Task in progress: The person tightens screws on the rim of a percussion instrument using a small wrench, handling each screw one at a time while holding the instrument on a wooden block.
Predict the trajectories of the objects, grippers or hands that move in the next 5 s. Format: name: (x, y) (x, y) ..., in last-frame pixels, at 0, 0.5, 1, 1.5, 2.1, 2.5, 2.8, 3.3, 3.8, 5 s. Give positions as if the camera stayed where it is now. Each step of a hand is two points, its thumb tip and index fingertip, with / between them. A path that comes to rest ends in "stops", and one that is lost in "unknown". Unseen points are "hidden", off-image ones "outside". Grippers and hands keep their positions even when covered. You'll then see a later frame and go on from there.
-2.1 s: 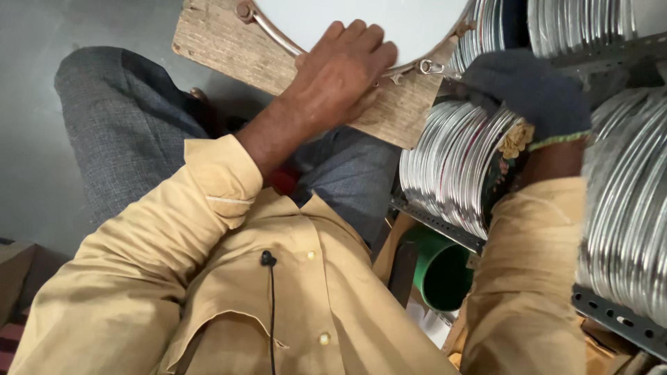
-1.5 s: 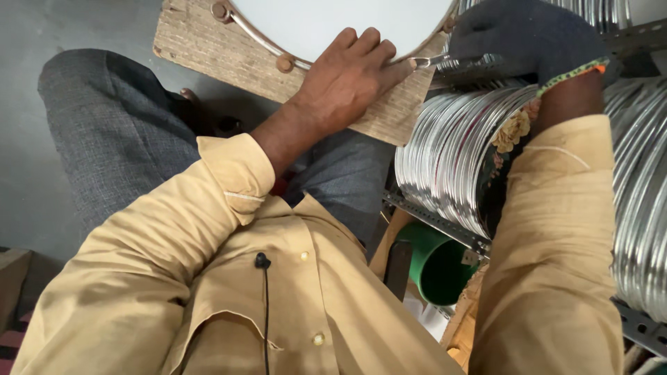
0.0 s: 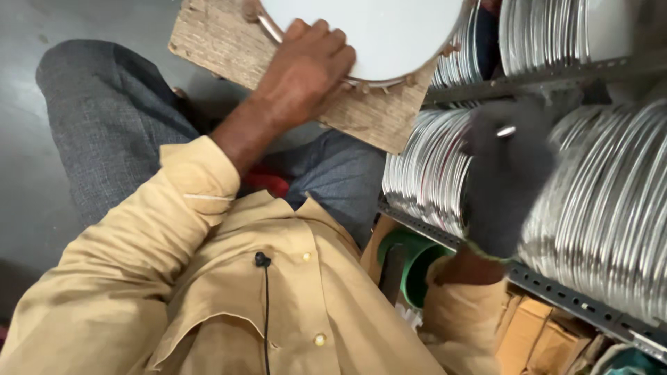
silver ring wrench: (502, 132) (407, 117) (376, 104) stops
white drum with metal rim: (365, 23) (371, 31) (371, 31) (367, 21) (365, 25) (360, 25) (360, 27) (357, 9) (358, 6) (362, 6)
rusty rim screw: (363, 87) (363, 87) (366, 70) (369, 73) (378, 76) (378, 73) (376, 76) (371, 76) stops
left hand: (345, 80)/(341, 65) (323, 114)/(324, 100) (339, 82)/(348, 84) (348, 87)/(355, 82) (353, 90)/(361, 84) (362, 77)/(380, 83) (366, 79)/(380, 85) (362, 76)/(377, 84) (363, 85)/(373, 86) (361, 84)/(372, 87)
right hand: (484, 118)/(478, 128) (378, 129)/(375, 116) (377, 78)/(378, 75) (370, 71)/(385, 72) (382, 76)/(382, 68) (383, 73)/(382, 66) (376, 78)/(377, 71) (373, 79)/(374, 73) stops

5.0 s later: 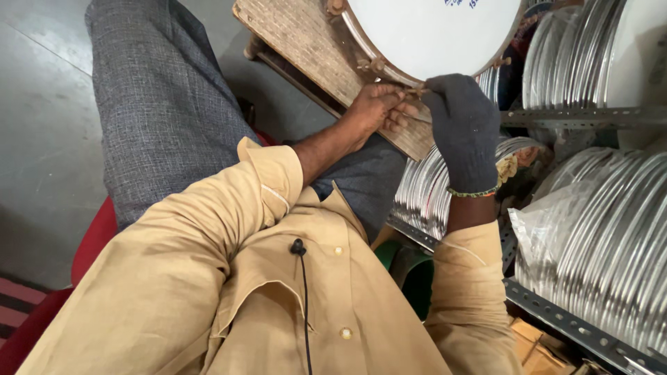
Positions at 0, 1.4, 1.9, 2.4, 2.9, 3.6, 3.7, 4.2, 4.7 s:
silver ring wrench: (421, 119) hidden (431, 135) (422, 134) (422, 136) (422, 142) (421, 143) (430, 149) (435, 151)
white drum with metal rim: (432, 23) (469, 3) outside stops
rusty rim screw: (420, 91) hidden (455, 115) (455, 115) (455, 115) (455, 115) (455, 115) (455, 115) hidden
left hand: (400, 95)/(409, 99) (441, 120)/(437, 102) (430, 102)/(438, 95) (431, 108)/(440, 106) (431, 119)/(439, 107) (423, 107)/(434, 105) (418, 113)/(433, 111) (418, 113)/(428, 110) (419, 117)/(428, 100)
right hand: (426, 92)/(432, 90) (425, 135)/(426, 124) (413, 131)/(422, 127) (423, 128)/(434, 134) (416, 129)/(444, 119) (418, 139)/(430, 148) (416, 142)/(422, 145) (425, 145)/(437, 148) (433, 149)/(436, 153)

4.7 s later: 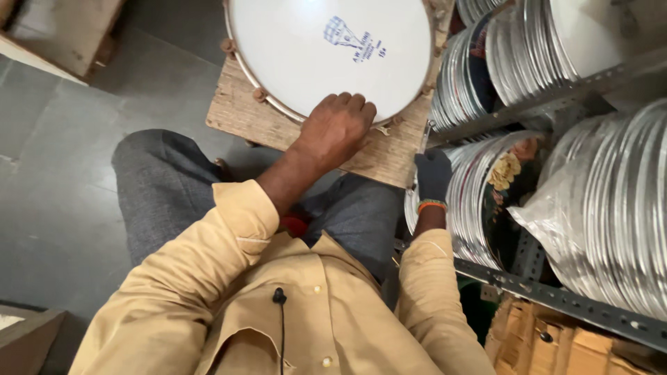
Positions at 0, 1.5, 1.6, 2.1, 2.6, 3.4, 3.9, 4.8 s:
silver ring wrench: (422, 154) (419, 169) (419, 174) (412, 178) (414, 173) (392, 139) (399, 124) (370, 174)
white drum with metal rim: (330, 34) (330, 34) (330, 34) (330, 34) (330, 34) (318, 49) (312, 44) (304, 47)
left hand: (363, 138)/(363, 121) (354, 127)/(361, 119) (355, 131)/(364, 121) (358, 133)/(364, 120) (366, 132)/(361, 113) (352, 131)/(349, 110) (362, 129)/(363, 112) (361, 121)/(363, 107)
right hand: (418, 154)/(423, 156) (417, 175)/(405, 179) (418, 178)/(408, 180) (413, 183)/(401, 184) (415, 180)/(404, 179) (393, 138)/(395, 151) (402, 124)/(404, 133) (375, 226)/(363, 207)

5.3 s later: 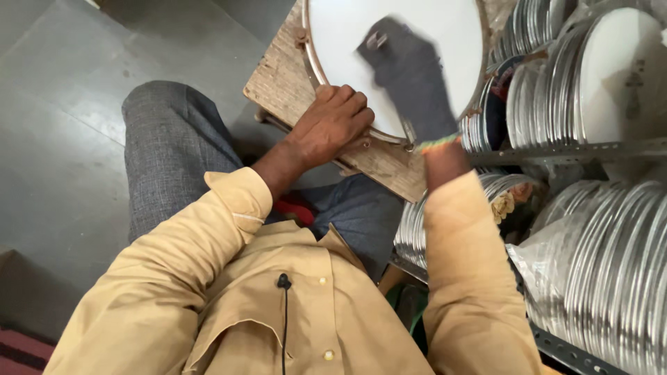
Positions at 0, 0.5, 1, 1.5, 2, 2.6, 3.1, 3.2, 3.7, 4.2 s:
silver ring wrench: (391, 83) (449, 151) (380, 177) (439, 96) (420, 187) (410, 88) (438, 166) (424, 183) (379, 188) (436, 210)
white drum with metal rim: (394, 47) (382, 47) (380, 49) (376, 48) (381, 59) (376, 53) (381, 58) (383, 60) (374, 57) (379, 62)
rusty rim screw: (407, 143) (403, 139) (405, 136) (398, 142) (402, 143) (403, 142) (405, 143) (405, 143) (403, 140) (350, 123)
right hand: (357, 41)/(366, 38) (492, 148)/(491, 161) (345, 225)/(350, 211) (470, 38)/(466, 47) (432, 217)/(433, 221) (397, 26)/(394, 44) (466, 177)/(462, 181) (438, 207)/(435, 206) (359, 210)/(364, 196) (434, 216)/(417, 209)

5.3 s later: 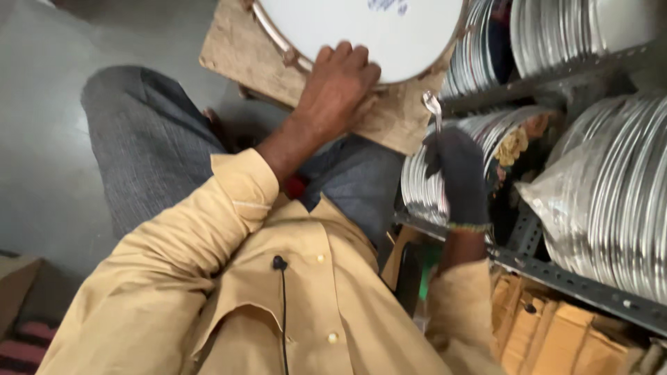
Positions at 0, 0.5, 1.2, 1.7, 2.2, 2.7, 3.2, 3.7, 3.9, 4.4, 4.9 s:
silver ring wrench: (439, 130) (431, 107) (452, 79) (396, 108) (373, 124) stops
rusty rim screw: hidden (399, 90) (387, 87) (387, 87) (385, 86) (391, 88) (381, 88) (379, 88) (382, 86) (387, 90) hidden
left hand: (368, 98)/(370, 76) (384, 100)/(385, 82) (355, 131)/(361, 127) (364, 88)/(381, 95) (368, 90)/(381, 94) (366, 104)/(376, 100) stops
right hand: (446, 132)/(432, 142) (437, 104)/(432, 124) (446, 104)/(443, 101) (394, 107)/(400, 88) (385, 93)/(380, 65) (388, 92)/(394, 76) (385, 92)/(388, 87) (379, 86)/(384, 83) (394, 87)/(391, 86) (392, 100)/(398, 94) (388, 91)/(397, 88)

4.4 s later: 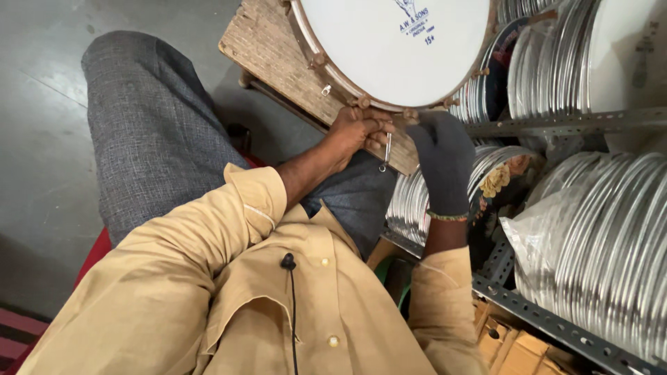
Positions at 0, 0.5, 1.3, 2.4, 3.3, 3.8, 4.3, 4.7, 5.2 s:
white drum with metal rim: (394, 30) (391, 34) (393, 28) (402, 28) (397, 8) outside stops
left hand: (380, 123)/(388, 119) (381, 122)/(388, 120) (384, 131)/(394, 126) (372, 113)/(377, 98) (401, 127)/(407, 119) (399, 127)/(409, 123) (402, 125)/(416, 117) (397, 118)/(406, 115) (393, 120)/(404, 114)
right hand: (412, 124)/(419, 120) (411, 115)/(420, 114) (413, 116)/(411, 110) (408, 114)/(422, 120) (441, 124)/(459, 110) (438, 113)/(444, 113) (447, 115)/(451, 108) (430, 123)/(444, 118) (439, 128)/(449, 122)

